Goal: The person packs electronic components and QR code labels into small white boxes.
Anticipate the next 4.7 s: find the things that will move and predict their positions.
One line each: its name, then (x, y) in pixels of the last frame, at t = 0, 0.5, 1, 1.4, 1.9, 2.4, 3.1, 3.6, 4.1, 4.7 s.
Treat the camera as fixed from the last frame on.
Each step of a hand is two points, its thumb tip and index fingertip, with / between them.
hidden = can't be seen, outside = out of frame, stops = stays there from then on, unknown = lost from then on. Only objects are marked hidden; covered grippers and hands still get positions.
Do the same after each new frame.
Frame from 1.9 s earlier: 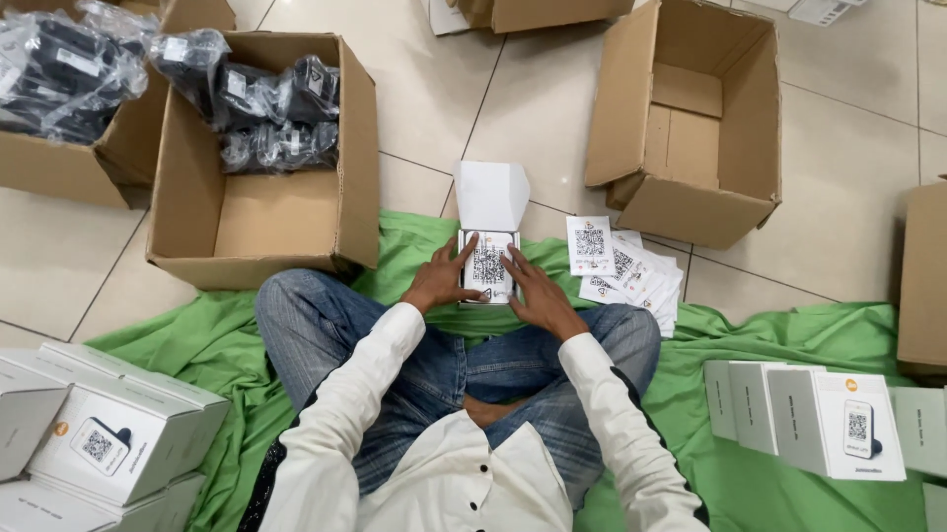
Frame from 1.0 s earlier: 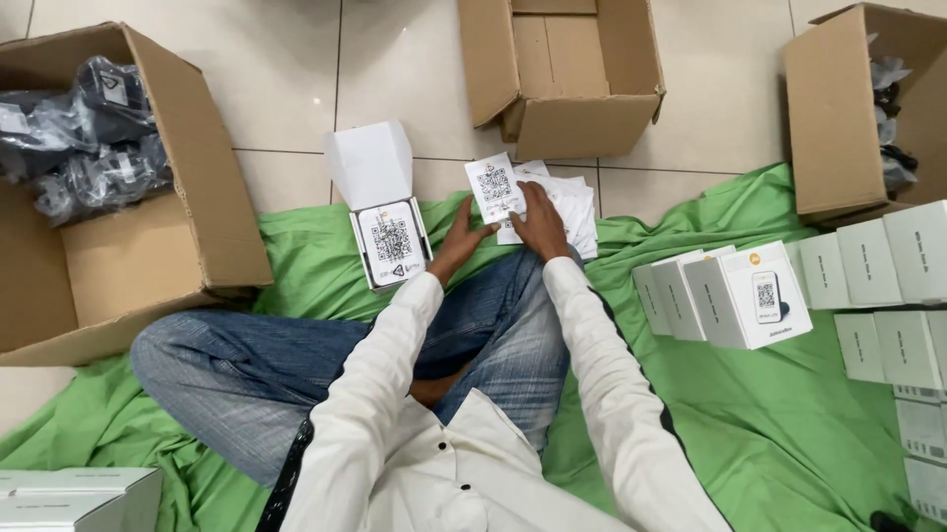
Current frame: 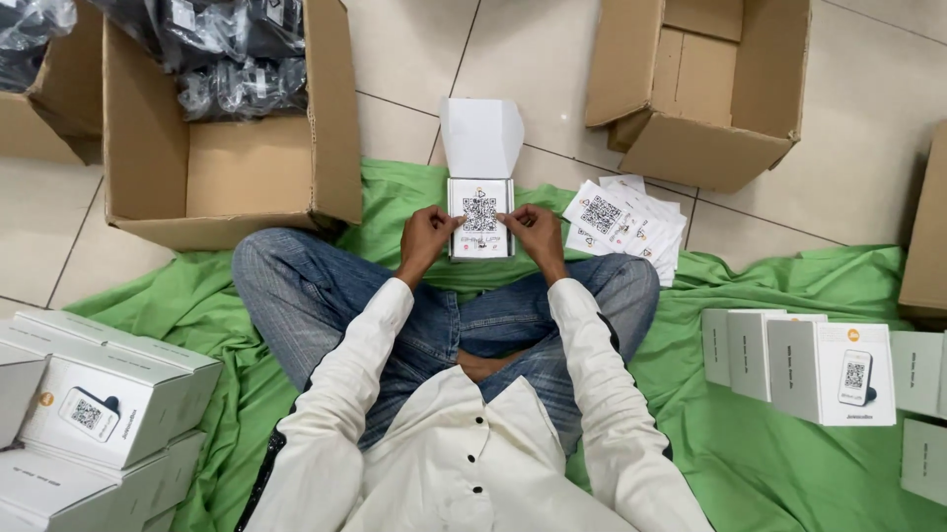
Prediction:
left hand: (463, 220)/(447, 229) (467, 219)/(449, 229) (471, 225)/(442, 146) (466, 227)/(458, 168) (464, 226)/(456, 174) (466, 245)/(458, 182) (462, 255)/(449, 182) (467, 251)/(443, 185) (475, 258)/(444, 188) (458, 245)/(439, 173)
right hand: (498, 218)/(509, 222) (502, 217)/(513, 221) (493, 221)/(525, 153) (499, 217)/(509, 175) (499, 223)/(512, 178) (496, 243)/(518, 181) (495, 250)/(516, 205) (493, 253)/(514, 207) (492, 249)/(512, 211) (493, 245)/(537, 177)

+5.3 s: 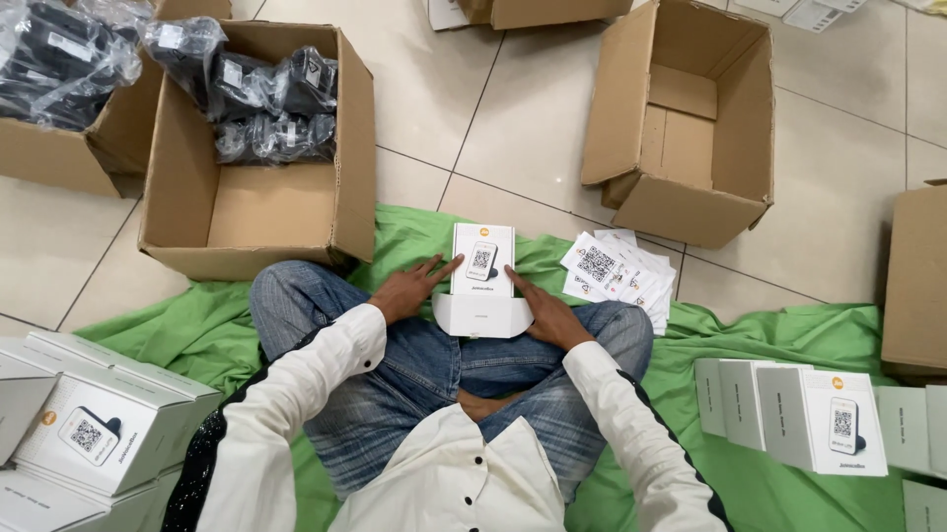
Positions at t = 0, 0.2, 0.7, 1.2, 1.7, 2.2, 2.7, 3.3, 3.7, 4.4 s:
white product box with hinged lid: (482, 272) (482, 271) (485, 273) (488, 268) (492, 225) (484, 224) (484, 239) (480, 275) (406, 285) (62, 471)
left hand: (414, 295)/(461, 260) (420, 289)/(464, 256) (462, 309)/(451, 278) (473, 309)/(453, 284) (477, 223)/(459, 200) (436, 239)/(434, 221) (436, 269)/(450, 264) (470, 298)/(443, 272) (396, 345)/(358, 300) (141, 507)/(146, 484)
right hand: (523, 325)/(508, 267) (538, 305)/(512, 263) (504, 316)/(516, 289) (508, 308)/(520, 281) (510, 226)/(532, 197) (482, 239)/(496, 203) (484, 266)/(482, 241) (522, 301)/(526, 296) (440, 300)/(450, 266) (152, 428)/(134, 416)

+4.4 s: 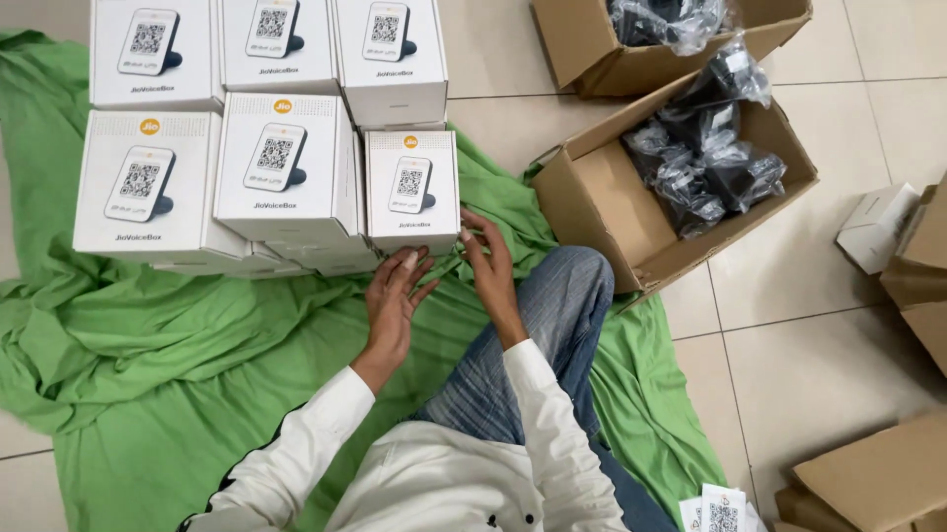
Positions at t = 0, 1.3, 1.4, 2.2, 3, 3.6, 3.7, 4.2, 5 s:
white product box with hinged lid: outside outside outside (745, 492) (693, 428) (689, 436) (693, 441) (805, 426) (772, 378)
left hand: (407, 260)/(415, 248) outside outside (686, 452)/(687, 434) (659, 411)/(635, 396) (631, 425)/(621, 416) (662, 431)/(599, 429) (712, 448)/(755, 424) (728, 377)/(717, 352)
right hand: (465, 233)/(462, 211) outside outside (717, 524)/(748, 526) (682, 461)/(681, 452) (684, 488)/(653, 477) (702, 498)/(650, 490) (724, 475)/(765, 474) (740, 410)/(739, 408)

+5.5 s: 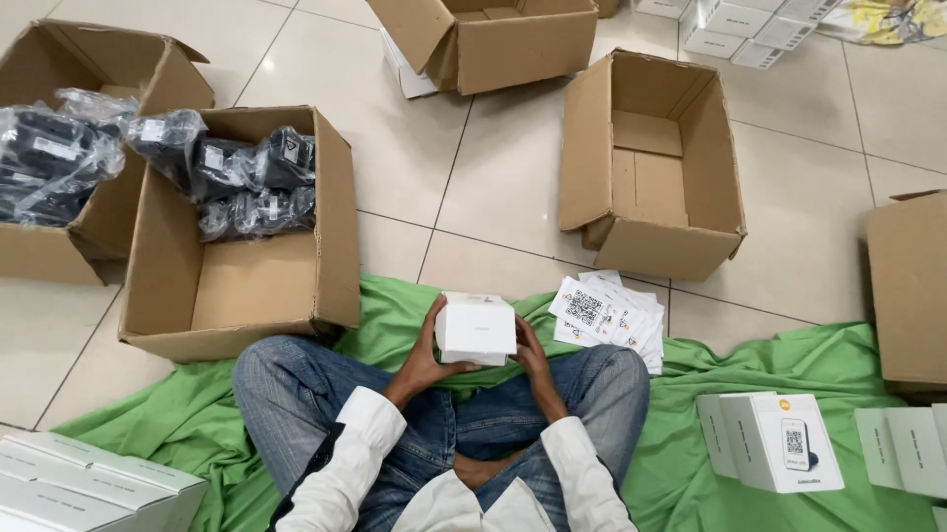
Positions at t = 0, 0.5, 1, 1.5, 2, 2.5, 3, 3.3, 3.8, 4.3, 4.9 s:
white product box with hinged lid: (475, 330) (475, 349) (480, 342) (476, 330) stops
white folded cardboard insert: hidden hidden hidden (475, 337) (463, 338) (466, 329) (539, 300) (539, 300) (539, 300) (555, 302) (567, 311)
left hand: (473, 366)/(442, 296) (454, 382)/(455, 337) (454, 380)/(461, 361) (456, 297)/(427, 249) (429, 348)/(415, 310) (432, 356)/(416, 319) (472, 357)/(471, 309) (459, 340)/(469, 313) (470, 339)/(478, 307) (469, 350)/(479, 303) (472, 346)/(483, 294)
right hand: (516, 344)/(514, 316) (512, 362)/(511, 335) (490, 433)/(485, 397) (475, 406)/(472, 369) (469, 361)/(467, 322) (477, 357)/(473, 303) (480, 352)/(474, 321) (476, 347)/(473, 324) (479, 344)/(477, 331) (582, 313)/(579, 299) (604, 306)/(612, 295)

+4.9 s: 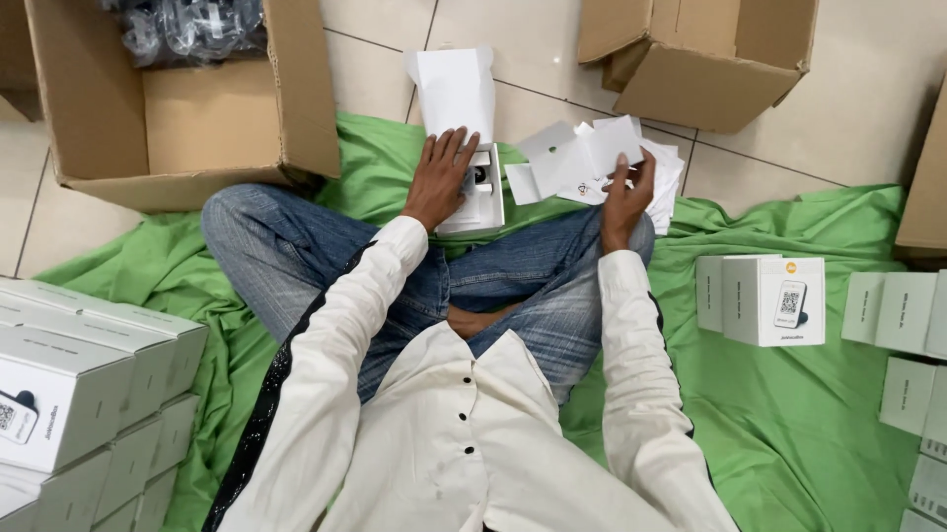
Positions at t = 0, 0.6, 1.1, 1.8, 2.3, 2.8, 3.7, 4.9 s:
white folded cardboard insert: (574, 160) (469, 225) (470, 236) (452, 161) (453, 164) (453, 181) (462, 177) (462, 177)
left hand: (460, 197)/(476, 135) (463, 248)/(465, 223) (437, 275)/(431, 210) (426, 190)/(423, 133) (430, 185)/(426, 130) (437, 189)/(407, 148) (451, 164)/(377, 108) outside
right hand: (615, 158)/(627, 145) (561, 188)/(566, 153) (504, 257)/(506, 189) (487, 188)/(478, 125) (483, 191)/(478, 131) (477, 177)/(493, 131) (481, 158)/(529, 112) (247, 28)/(236, 8)

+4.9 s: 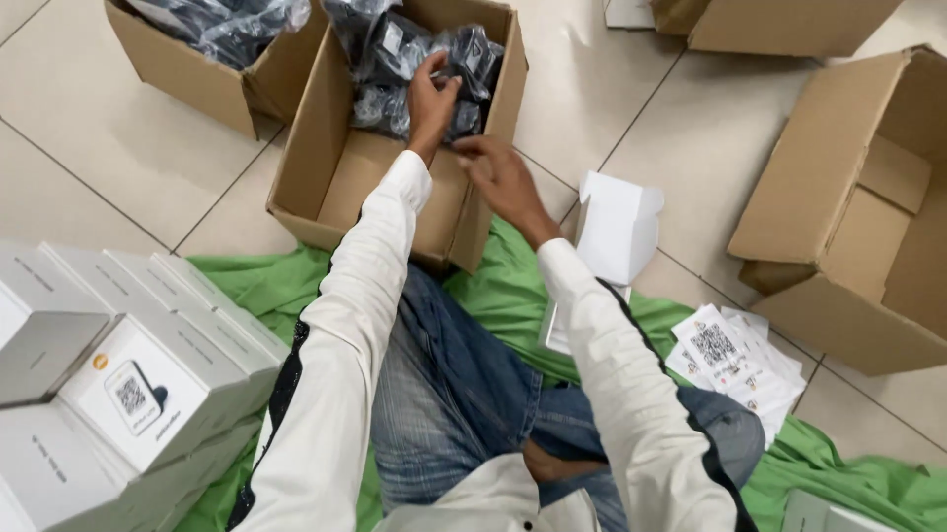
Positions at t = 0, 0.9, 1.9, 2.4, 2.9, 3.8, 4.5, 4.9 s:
plastic-wrapped black device with QR code face: (469, 62) (548, 225) (591, 482) (577, 457) (604, 329) (600, 324) (595, 327) (616, 329)
left hand: (457, 77)/(444, 49) (511, 279)/(507, 223) (592, 498)/(619, 459) (572, 458)/(577, 421) (583, 339)/(566, 293) (556, 332)/(559, 322) (576, 351)/(587, 304) (646, 392)/(678, 359)
right hand: (462, 163)/(459, 144) (611, 225)/(584, 197) (625, 451)/(609, 432) (587, 446)/(600, 414) (604, 378)/(630, 332) (621, 359)/(628, 336) (594, 355)/(603, 319) (723, 371)/(751, 345)

